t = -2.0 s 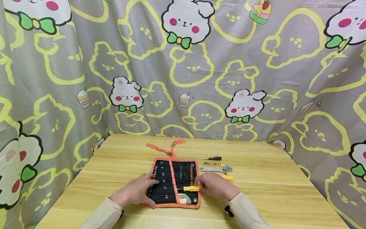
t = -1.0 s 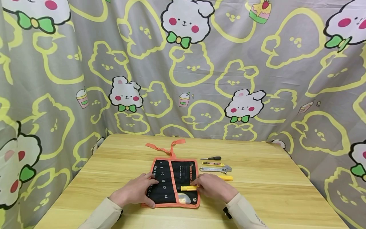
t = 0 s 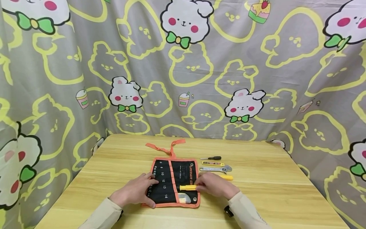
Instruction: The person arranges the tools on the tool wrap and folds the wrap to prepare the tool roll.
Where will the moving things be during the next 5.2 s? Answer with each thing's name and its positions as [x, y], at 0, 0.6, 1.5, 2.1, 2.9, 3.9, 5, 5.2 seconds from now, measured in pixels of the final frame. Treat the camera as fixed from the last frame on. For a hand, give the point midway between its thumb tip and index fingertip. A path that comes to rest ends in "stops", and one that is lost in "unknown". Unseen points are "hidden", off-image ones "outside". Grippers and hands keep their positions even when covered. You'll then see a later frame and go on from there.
right hand: [195, 191] [194, 192] [194, 191] [192, 189] [186, 191] [181, 189] [181, 188] [189, 184]

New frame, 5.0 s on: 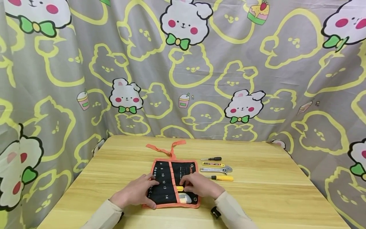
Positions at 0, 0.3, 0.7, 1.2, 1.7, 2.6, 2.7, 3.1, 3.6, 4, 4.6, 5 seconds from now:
yellow-handled screwdriver: [219, 178] [219, 178] [219, 178] [219, 178] [219, 178] [218, 178] [218, 178] [218, 177] [216, 174] [207, 176] [196, 180] [193, 181]
right hand: [181, 189] [190, 184] [205, 178] [223, 177] [229, 178] [229, 181] [228, 180] [228, 179] [227, 177] [218, 177] [206, 180] [202, 182]

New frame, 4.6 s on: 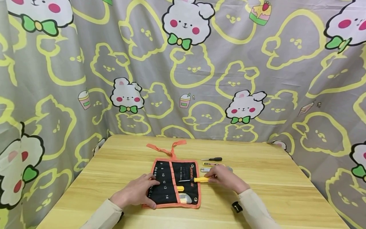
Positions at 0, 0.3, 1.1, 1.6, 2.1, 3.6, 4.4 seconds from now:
yellow-handled screwdriver: [197, 180] [194, 181] [188, 183] [186, 183] [184, 183] stops
right hand: [206, 181] [203, 182] [196, 184] [194, 185] stops

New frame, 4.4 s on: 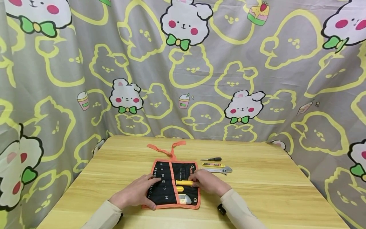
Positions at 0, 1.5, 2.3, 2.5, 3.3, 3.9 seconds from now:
right hand: [191, 186] [189, 187] [182, 186] [182, 185] [181, 186] [191, 180]

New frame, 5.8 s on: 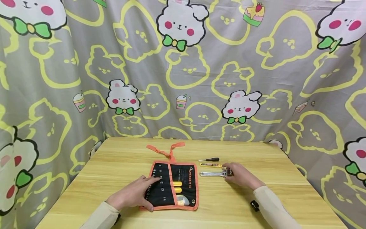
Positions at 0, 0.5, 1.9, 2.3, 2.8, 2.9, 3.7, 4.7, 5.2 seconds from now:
silver adjustable wrench: [217, 174] [217, 176] [197, 176] [193, 177] [190, 177] [190, 177] [188, 177] [182, 178] [180, 178]
right hand: [224, 174] [225, 180] [206, 178] [201, 179] [199, 181] [198, 181] [196, 180] [189, 180] [188, 180]

